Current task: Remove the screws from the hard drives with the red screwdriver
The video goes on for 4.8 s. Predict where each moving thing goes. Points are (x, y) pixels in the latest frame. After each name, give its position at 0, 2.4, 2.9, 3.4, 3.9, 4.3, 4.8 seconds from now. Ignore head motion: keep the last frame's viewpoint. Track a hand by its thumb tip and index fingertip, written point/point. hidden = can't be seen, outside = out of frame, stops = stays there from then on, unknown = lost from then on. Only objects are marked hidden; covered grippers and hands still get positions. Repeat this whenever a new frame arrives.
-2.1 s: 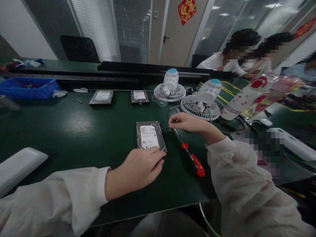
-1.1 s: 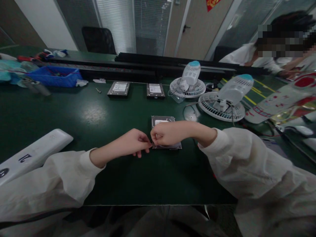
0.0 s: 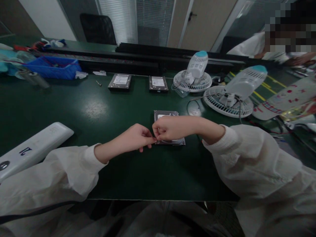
red and black screwdriver: hidden (219, 37) (190, 81) (180, 89) (177, 90) stops
left hand: (159, 140)/(154, 144) (159, 159)/(162, 150) (159, 160)/(161, 146) stops
right hand: (158, 140)/(159, 140) (198, 73)/outside (180, 97)/(187, 45) (172, 106)/(175, 58) (179, 99)/(172, 57) (183, 92)/(173, 50) (189, 91)/(167, 50)

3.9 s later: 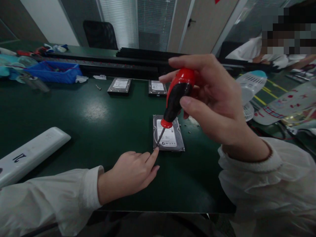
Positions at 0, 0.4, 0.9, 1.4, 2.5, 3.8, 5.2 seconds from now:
red and black screwdriver: (175, 99) (176, 100) (176, 101) (181, 103) stops
right hand: (178, 107)/(169, 64) (181, 101)/(169, 59) (187, 100)/(163, 59) (187, 96)/(170, 65) (188, 98)/(172, 61) (191, 98)/(171, 65) (196, 101)/(169, 66)

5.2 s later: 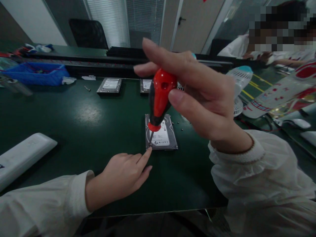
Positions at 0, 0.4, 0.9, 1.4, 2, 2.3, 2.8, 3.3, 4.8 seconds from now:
red and black screwdriver: (160, 100) (160, 101) (162, 101) (159, 99) (167, 103) (165, 101) (163, 103) stops
right hand: (174, 96)/(140, 60) (170, 96)/(145, 56) (168, 92)/(144, 53) (171, 93)/(145, 58) (167, 97)/(151, 65) (174, 95)/(151, 53) (165, 102)/(150, 70) (167, 99)/(149, 68) (170, 100)/(153, 61)

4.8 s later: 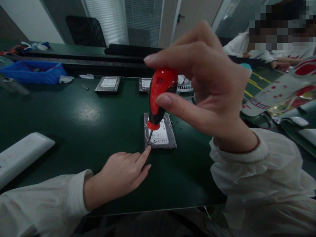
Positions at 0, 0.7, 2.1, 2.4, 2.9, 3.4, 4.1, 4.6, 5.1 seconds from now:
red and black screwdriver: (159, 100) (161, 100) (172, 103) (174, 100) (169, 99) (166, 98) (168, 98) (170, 103) (169, 100)

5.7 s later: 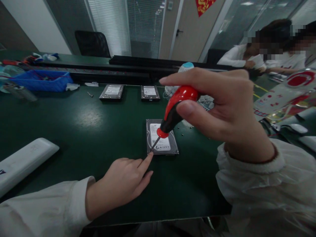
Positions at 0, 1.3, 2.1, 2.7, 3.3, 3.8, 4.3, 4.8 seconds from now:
right hand: (176, 104)/(162, 85) (169, 111)/(160, 85) (180, 96)/(163, 88) (169, 106)/(159, 85) (179, 107)/(154, 77) (176, 103)/(158, 67) (173, 104)/(158, 71) (173, 102)/(161, 82)

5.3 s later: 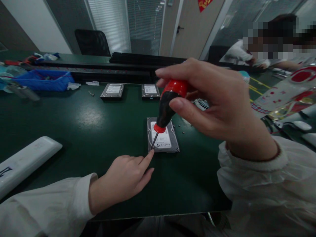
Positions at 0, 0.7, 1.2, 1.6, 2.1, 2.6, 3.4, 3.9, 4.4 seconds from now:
red and black screwdriver: (168, 107) (169, 111) (170, 108) (173, 110) (175, 111) stops
right hand: (172, 106)/(155, 75) (176, 108)/(154, 81) (177, 103)/(158, 75) (181, 105)/(162, 77) (181, 100)/(163, 79) (183, 103)/(160, 72) (176, 103)/(163, 85) (174, 103)/(163, 89) (179, 104)/(163, 91)

